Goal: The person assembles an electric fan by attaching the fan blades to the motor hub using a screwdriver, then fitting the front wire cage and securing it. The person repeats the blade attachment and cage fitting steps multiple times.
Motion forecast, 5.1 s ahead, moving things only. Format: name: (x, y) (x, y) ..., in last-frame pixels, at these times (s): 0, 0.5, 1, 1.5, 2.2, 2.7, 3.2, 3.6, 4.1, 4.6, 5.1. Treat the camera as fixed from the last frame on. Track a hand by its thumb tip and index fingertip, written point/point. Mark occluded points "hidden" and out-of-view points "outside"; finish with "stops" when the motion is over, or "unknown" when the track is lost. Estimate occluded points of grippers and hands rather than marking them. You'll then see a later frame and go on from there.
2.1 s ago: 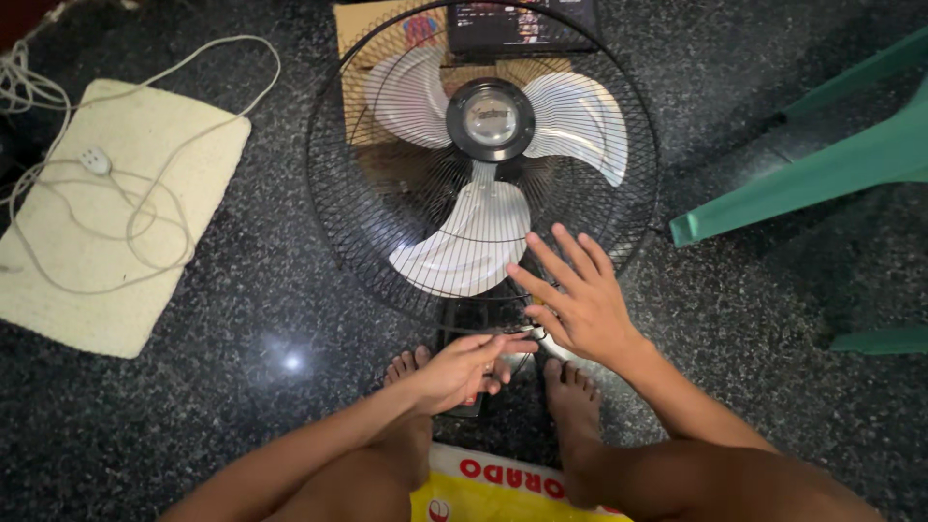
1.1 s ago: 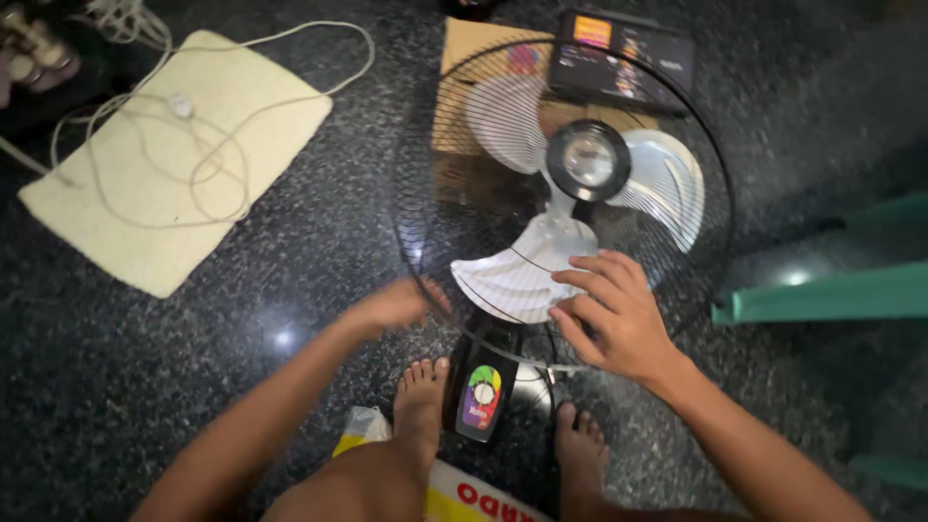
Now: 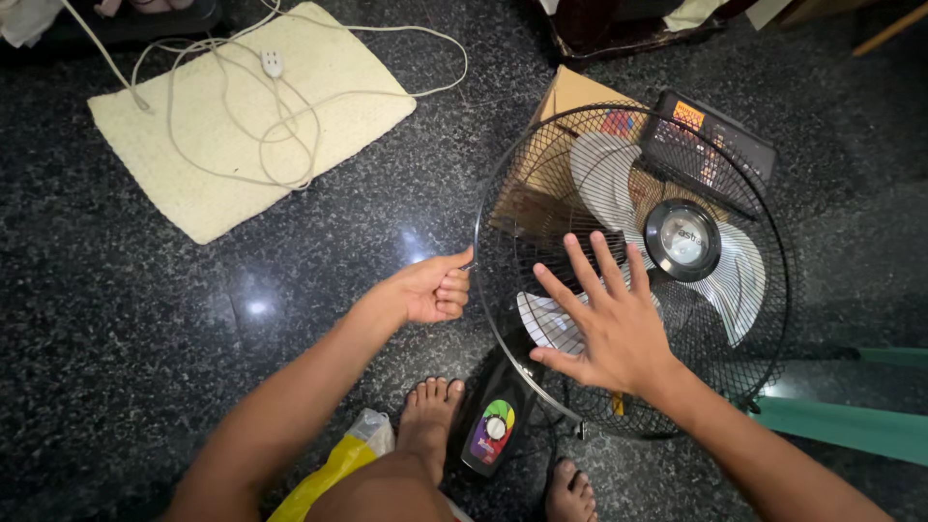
black wire front fan cage: (635, 270) (630, 269) (629, 272) (622, 275) (620, 280) (607, 280) (613, 278) (619, 275) (673, 272) (772, 371) (776, 383)
left hand: (470, 246)/(446, 275) (488, 149)/(480, 172) (525, 105)/(516, 141) (545, 116)/(550, 131) (547, 149)/(538, 127) (561, 152)/(553, 133) (567, 152)/(557, 130) (567, 133)/(565, 115) (719, 136)/(728, 139) outside outside
right hand: (533, 353)/(539, 266) (572, 215)/(582, 175) (567, 192)/(600, 123) (559, 198)/(601, 121) (793, 312)/(824, 302) (793, 329)/(815, 322) (813, 328)/(833, 317) (805, 326)/(848, 317) (867, 371)/(871, 354) (795, 381)/(771, 362) (877, 405)/(831, 375)

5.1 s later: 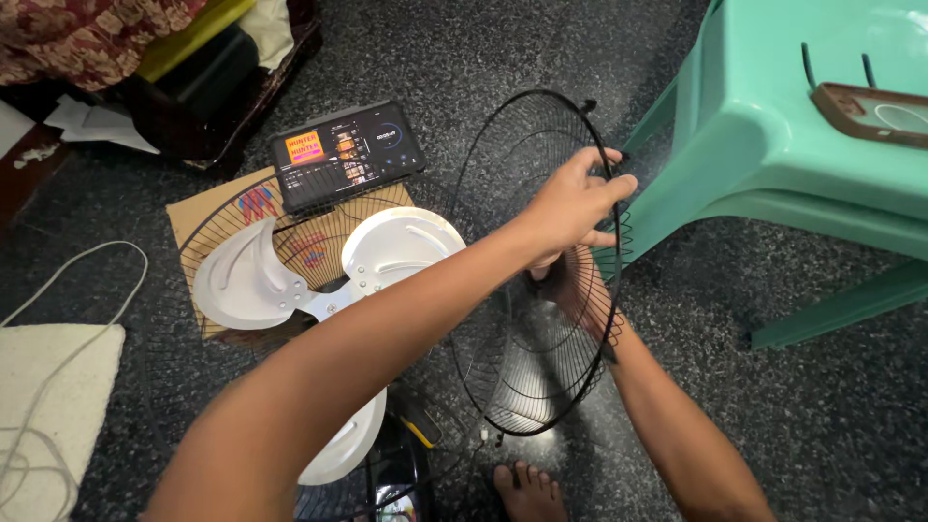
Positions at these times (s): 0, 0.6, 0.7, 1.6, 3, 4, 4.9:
yellow and black screwdriver: (406, 423) (406, 423) (406, 423) (406, 423) (406, 423) (438, 440) (438, 376)
left hand: (634, 178)/(621, 159) (534, 223)/(536, 189) (470, 228)/(478, 203) (306, 350)/(295, 351) (284, 349)/(288, 339) (311, 332)/(309, 298) (302, 336)/(313, 299)
right hand: (573, 232)/(541, 235) (638, 196)/(650, 161) (643, 187)/(647, 157) (366, 374)/(356, 345) (348, 386)/(340, 352) (386, 454)/(355, 390) (403, 384)/(382, 344)

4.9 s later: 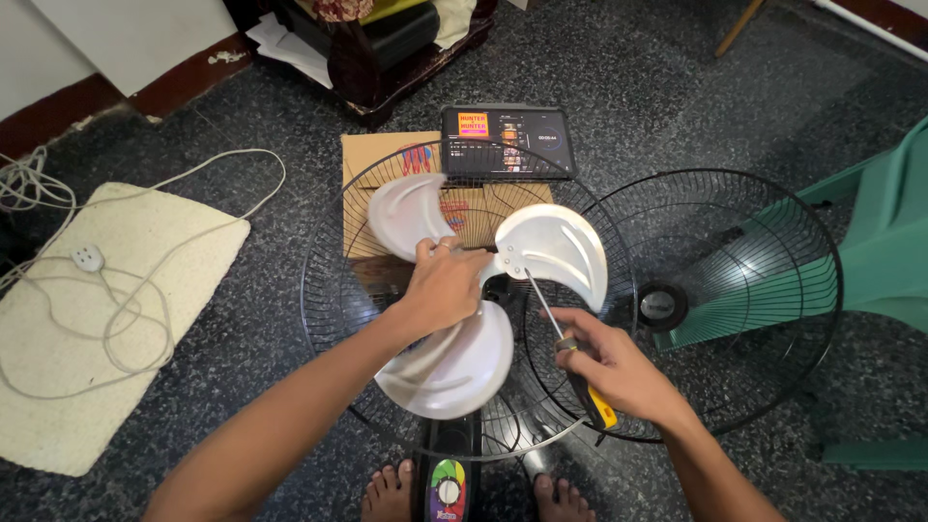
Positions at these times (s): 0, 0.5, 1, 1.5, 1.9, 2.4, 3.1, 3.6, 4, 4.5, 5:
yellow and black screwdriver: (573, 365) (572, 366) (546, 368) (515, 372) (509, 367) (516, 366) stops
left hand: (469, 284)/(488, 256) (487, 284)/(475, 259) (481, 278)/(484, 264) (467, 278)/(451, 277) (468, 273)/(473, 274) stops
right hand: (565, 358)/(547, 316) (563, 359)/(549, 322) (541, 352)/(519, 340) (507, 367)/(499, 355) (504, 363)/(497, 349) (511, 360)/(502, 346) (512, 355)/(496, 347) (515, 355)/(499, 347) (515, 352)/(499, 343) (514, 339)/(511, 356) (507, 353)/(502, 351)

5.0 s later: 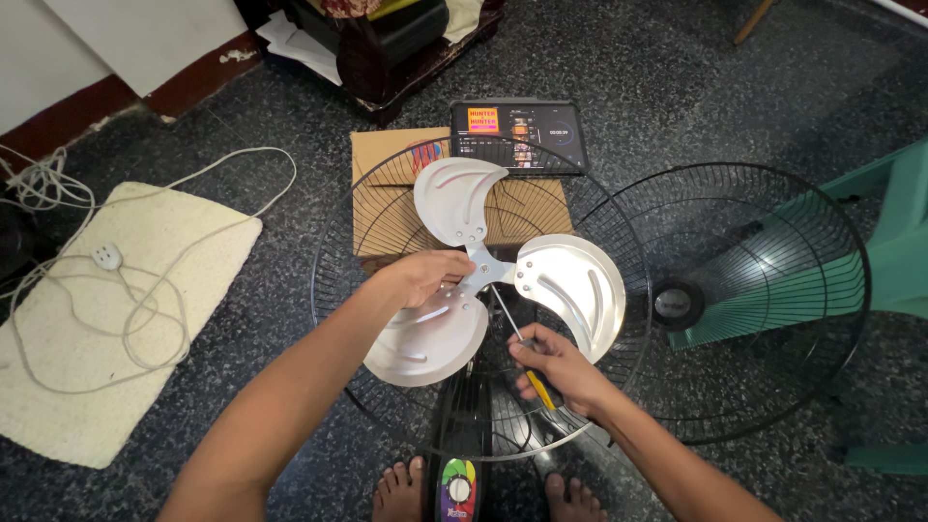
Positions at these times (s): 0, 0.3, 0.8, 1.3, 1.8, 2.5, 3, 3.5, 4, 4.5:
silver three-blade fan propeller: (484, 268) (485, 269) (485, 269) (484, 268) (486, 268) (483, 265) (491, 254) (479, 208) (536, 205) (786, 189)
yellow and black screwdriver: (526, 358) (529, 357) (535, 351) (536, 353) (538, 354) (532, 357) (530, 359) (527, 387) (515, 377) (515, 377)
left hand: (474, 268)/(477, 269) (473, 266)/(477, 268) (472, 266)/(476, 267) (474, 267)/(476, 268) (476, 266)/(478, 269) (486, 269)/(474, 269) (491, 253)/(479, 255) (475, 208)/(472, 210) (528, 210)/(529, 213) (659, 279)/(664, 252)
right hand: (517, 351)/(512, 349) (526, 351)/(508, 330) (522, 339)/(516, 317) (532, 336)/(513, 320) (531, 341)/(513, 320) (518, 352)/(513, 316) (526, 339)/(509, 319) (500, 380)/(508, 358) (590, 325)/(571, 300) (784, 326)/(782, 305)

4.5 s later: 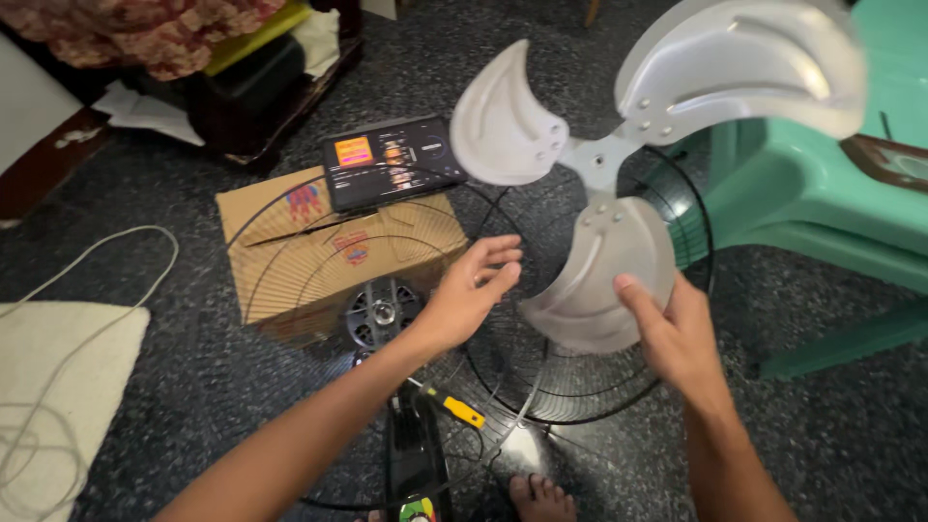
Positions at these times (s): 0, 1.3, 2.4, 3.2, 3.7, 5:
silver three-blade fan propeller: (599, 158) (548, 272) (513, 289) (513, 289) (513, 289) (535, 289)
left hand: (517, 268)/(519, 240) (382, 307)/(367, 304) (365, 319)/(358, 301) (363, 306)/(360, 300) (364, 305)/(364, 293) (369, 313)/(372, 301)
right hand: (625, 281)/(625, 262) (586, 330)/(602, 277) (374, 321)/(357, 297) (375, 309)/(370, 306) (372, 313)/(366, 302) (561, 319)/(587, 300)

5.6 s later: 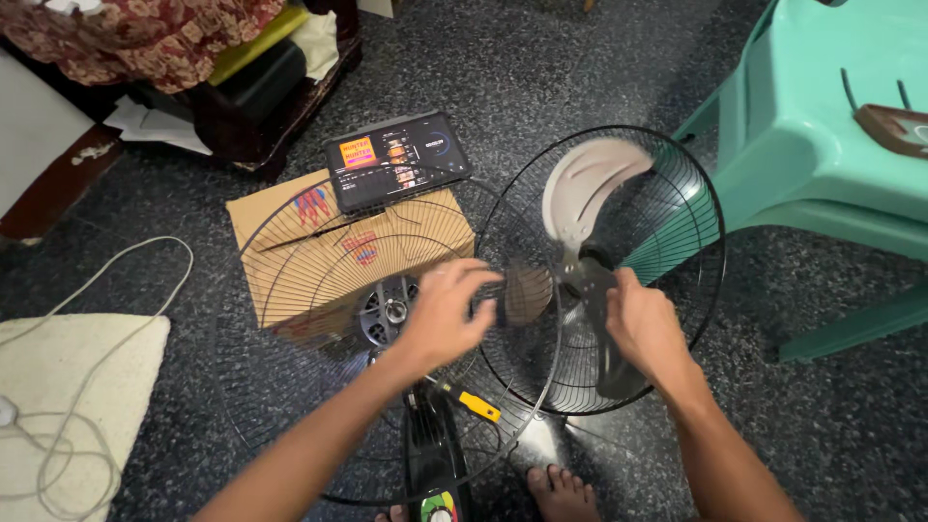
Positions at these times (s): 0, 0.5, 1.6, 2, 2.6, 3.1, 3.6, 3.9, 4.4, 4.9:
silver three-blade fan propeller: (570, 271) (644, 198) (364, 269) (376, 286) (389, 294) (388, 295) (391, 296) stops
yellow and black screwdriver: (454, 391) (454, 391) (454, 391) (454, 391) (454, 391) (454, 391) (454, 391) (454, 391) (482, 402) (477, 376)
left hand: (488, 307)/(493, 280) (574, 227)/(575, 236) (354, 271)/(362, 275) (367, 286)/(371, 293) (380, 296)/(387, 300) (381, 297)/(384, 309) (384, 297)/(388, 303) stops
right hand: (613, 291)/(620, 281) (709, 279)/(717, 251) (415, 317)/(408, 289) (395, 308)/(394, 301) (404, 305)/(405, 314) (400, 309)/(404, 310) (402, 308)/(402, 307) (403, 309)/(402, 307) (427, 371)/(416, 343) (473, 394)/(467, 363)

